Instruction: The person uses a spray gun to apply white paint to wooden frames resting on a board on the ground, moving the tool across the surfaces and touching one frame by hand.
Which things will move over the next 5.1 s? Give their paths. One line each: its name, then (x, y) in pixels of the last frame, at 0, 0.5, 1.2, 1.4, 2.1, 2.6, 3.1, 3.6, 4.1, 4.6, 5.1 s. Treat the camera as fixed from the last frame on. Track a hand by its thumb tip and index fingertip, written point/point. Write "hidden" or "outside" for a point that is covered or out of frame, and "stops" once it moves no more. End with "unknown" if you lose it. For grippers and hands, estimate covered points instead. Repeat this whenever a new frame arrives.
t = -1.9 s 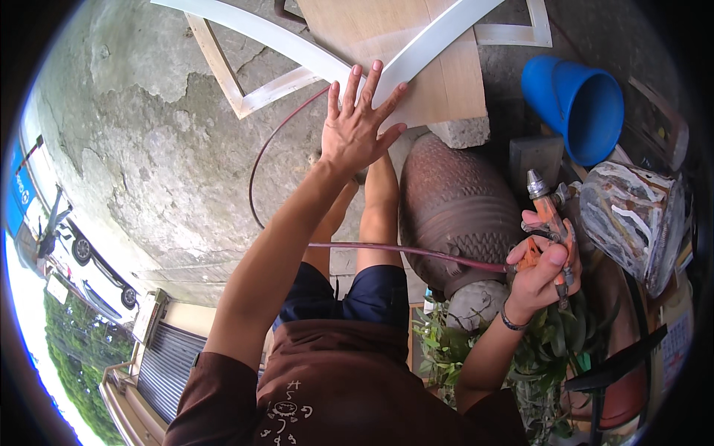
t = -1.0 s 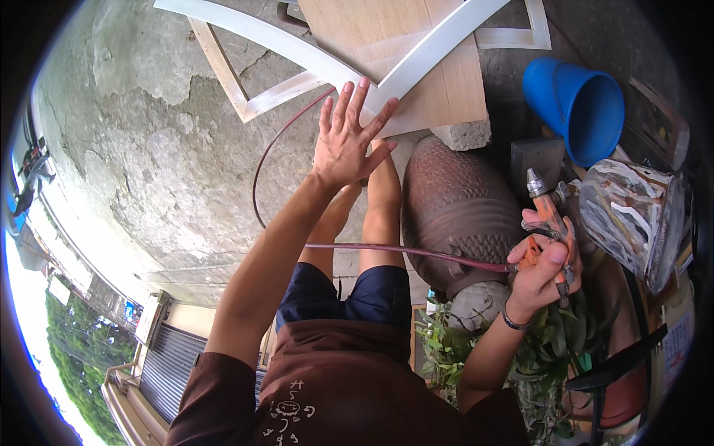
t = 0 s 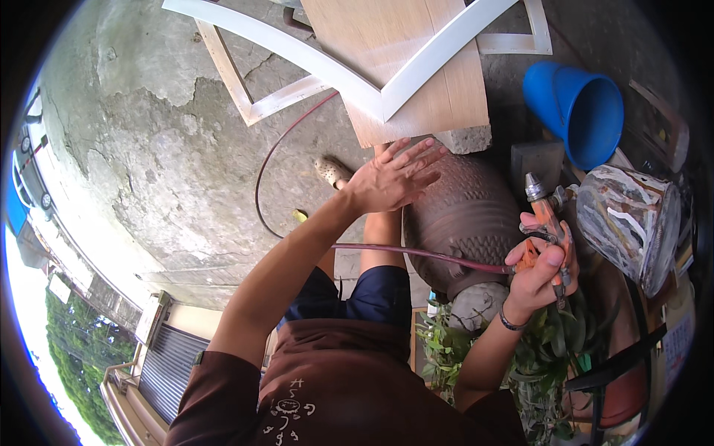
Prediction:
spray gun with metal paint cup: (548, 213) (546, 222) (644, 254) (686, 220) (672, 96) (635, 75) (646, 53) (581, 124) (494, 211) (479, 213) (599, 97)
dark red air hose: (357, 246) (360, 252) (328, 252) (333, 224) (338, 198) (328, 217) (322, 208) (283, 251) (266, 273) (266, 274) (289, 248)
left hand: (423, 192)/(439, 172) (430, 167)/(435, 123) (397, 247)/(390, 255) (309, 220)/(309, 231) (289, 185)/(283, 209) (275, 187)/(267, 213) (269, 195)/(263, 221) (229, 216)/(227, 241) (218, 234)/(218, 255) (220, 234)/(221, 255) (238, 213)/(231, 239)
right hand: (558, 248)/(542, 212) (557, 259)/(536, 224) (645, 282)/(640, 245) (687, 228)/(682, 209) unknown

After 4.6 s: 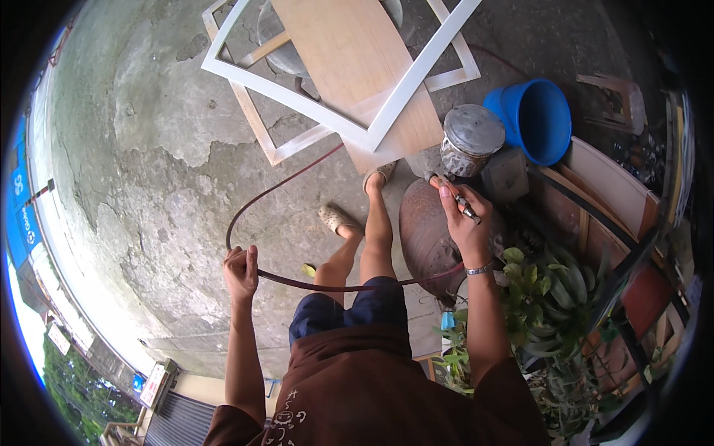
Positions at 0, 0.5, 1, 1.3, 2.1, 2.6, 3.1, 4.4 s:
spray gun with metal paint cup: (445, 185) (509, 87) (548, 81) (545, 98) (543, 113) (541, 114) (541, 115) (544, 122)
dark red air hose: (290, 282) (312, 246) (344, 237) (349, 232) (373, 199) (369, 200) stops
left hand: (252, 244)/(250, 268) (272, 218)/(264, 243) (313, 229)/(306, 242) (331, 230)/(324, 225) (391, 189)/(391, 155) unknown
right hand: (443, 188)/(440, 183) (511, 85)/(507, 85) (554, 80)/(548, 81) (553, 99)/(548, 100) (554, 115)/(546, 114) (552, 116)/(546, 113) (553, 117)/(546, 114) (555, 125)/(548, 121)

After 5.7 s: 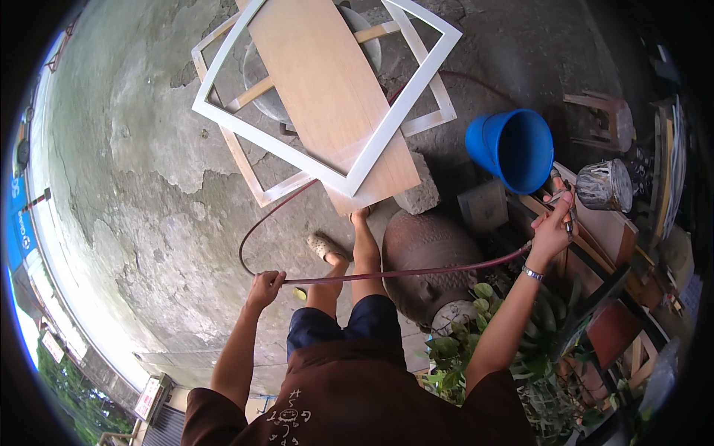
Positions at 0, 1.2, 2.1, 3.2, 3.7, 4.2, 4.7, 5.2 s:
spray gun with metal paint cup: (562, 187) (527, 65) (447, 196) (463, 153) (506, 70) (489, 75) (453, 144) (408, 218)
dark red air hose: (316, 281) (322, 243) (276, 300) (282, 292) (308, 254) (305, 263) (280, 295) (268, 315)
left hand: (286, 272)/(280, 283) (284, 229)/(277, 251) (233, 266)/(233, 288) (241, 264)/(239, 285) (264, 235)/(259, 259) (256, 242)/(256, 267) (233, 266)/(234, 289) (222, 282)/(225, 302)
right hand: (567, 190)/(562, 184) (526, 63)/(523, 65) (449, 200)/(445, 195) (462, 156)/(461, 150) (506, 67)/(501, 68) (489, 70)/(486, 68) (451, 143)/(450, 139) (407, 222)/(405, 215)

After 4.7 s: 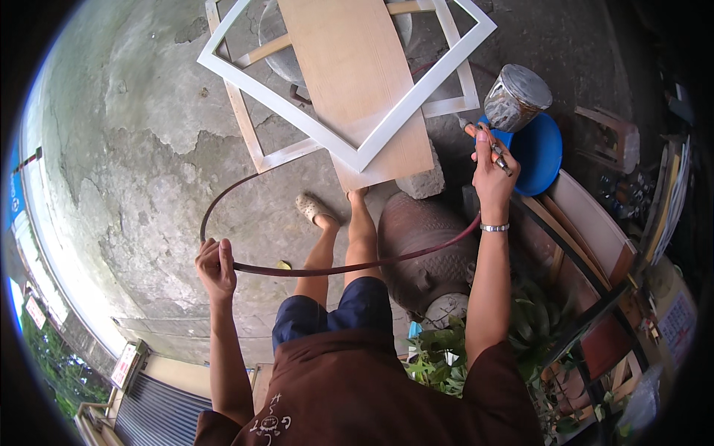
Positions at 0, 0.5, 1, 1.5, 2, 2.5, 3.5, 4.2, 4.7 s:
spray gun with metal paint cup: (480, 133) (423, 202) (416, 198) (495, 96) (544, 54) (501, 115) (467, 169) (545, 66) (531, 95)
dark red air hose: (273, 272) (258, 293) (262, 292) (281, 260) (312, 226) (288, 257) (271, 288) (314, 237) (294, 247)
left hand: (223, 237)/(223, 263) (210, 253)/(211, 276) (216, 251)/(218, 274) (228, 227)/(231, 254) (263, 200)/(261, 230) (236, 218)/(238, 246) (224, 248)/(226, 272) (261, 213)/(260, 242) (240, 213)/(245, 241)
right hand: (480, 132)/(476, 127) (423, 206)/(420, 199) (414, 200)/(412, 193) (496, 93)/(491, 90) (543, 51)/(536, 57) (504, 116)/(499, 114) (467, 172)/(463, 164) (548, 64)/(539, 65) (535, 93)/(527, 91)

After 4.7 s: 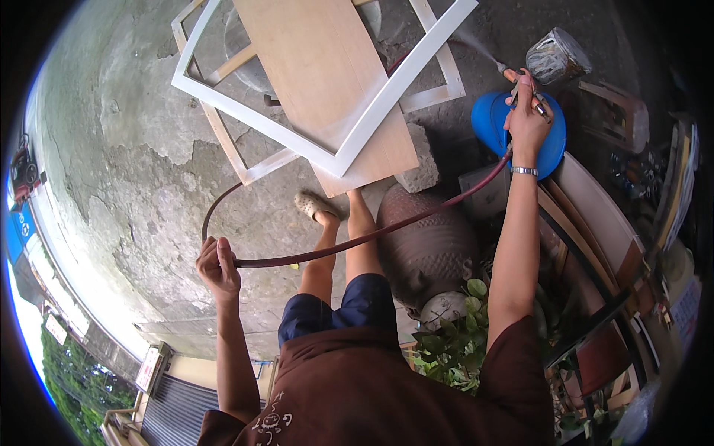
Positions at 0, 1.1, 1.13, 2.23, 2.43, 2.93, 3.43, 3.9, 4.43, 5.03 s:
spray gun with metal paint cup: (520, 78) (394, 238) (397, 232) (546, 20) (518, 31) (442, 129) (370, 227) (322, 103) outside (195, 74)
dark red air hose: (276, 262) (248, 309) (249, 308) (293, 239) (280, 252) (231, 279) (209, 291) (182, 272) (158, 237) (150, 245)
left hand: (221, 236)/(230, 260) (201, 270)/(209, 290) (201, 270)/(209, 289) (236, 223)/(242, 250) (224, 230)/(232, 256) (181, 247)/(192, 270) (168, 255)/(176, 275) (145, 247)/(154, 265) (121, 227)/(136, 245) (115, 223)/(128, 243)
right hand: (523, 76)/(515, 73) (396, 242)/(394, 233) (398, 236)/(396, 227) (544, 16)/(535, 18) (519, 27)/(513, 30) (441, 134)/(439, 132) (368, 234)/(368, 226) (317, 116)/(323, 104) (234, 2)/(248, 2) (191, 74)/(201, 72)

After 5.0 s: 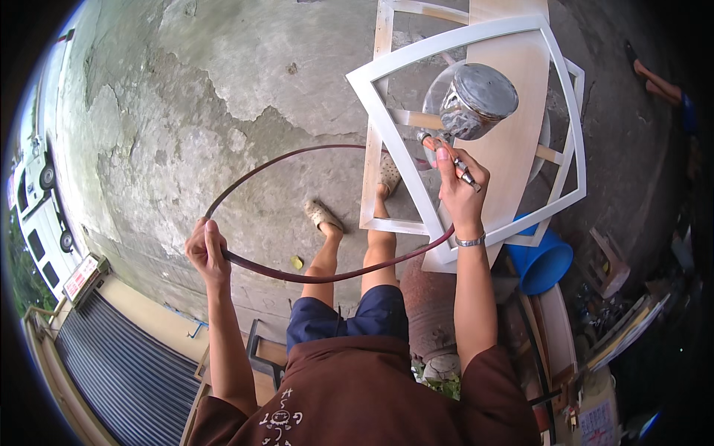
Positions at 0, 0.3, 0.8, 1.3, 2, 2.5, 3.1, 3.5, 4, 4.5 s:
spray gun with metal paint cup: (440, 145) (491, 99) (550, 75) (586, 68) (503, 105) (429, 140) (519, 86) (582, 69) (589, 57) (515, 70)
dark red air hose: (268, 271) (285, 254) (327, 229) (348, 216) (282, 252) (245, 258) (273, 236) (325, 207) (320, 203) (270, 234)
left hand: (209, 217)/(219, 248) (226, 204)/(233, 237) (264, 182)/(266, 219) (283, 173)/(281, 212) (213, 198)/(225, 231) (189, 198)/(198, 229) (218, 178)/(221, 212) (271, 154)/(265, 193) (259, 151)/(257, 191) (211, 175)/(216, 210)
right hand: (444, 148)/(440, 141) (493, 102)/(488, 102) (551, 74)/(543, 75) (585, 65)/(576, 64) (505, 108)/(495, 109) (428, 144)/(424, 140) (521, 87)/(517, 82) (581, 67)/(574, 74) (589, 52)/(579, 60) (517, 69)/(512, 64)

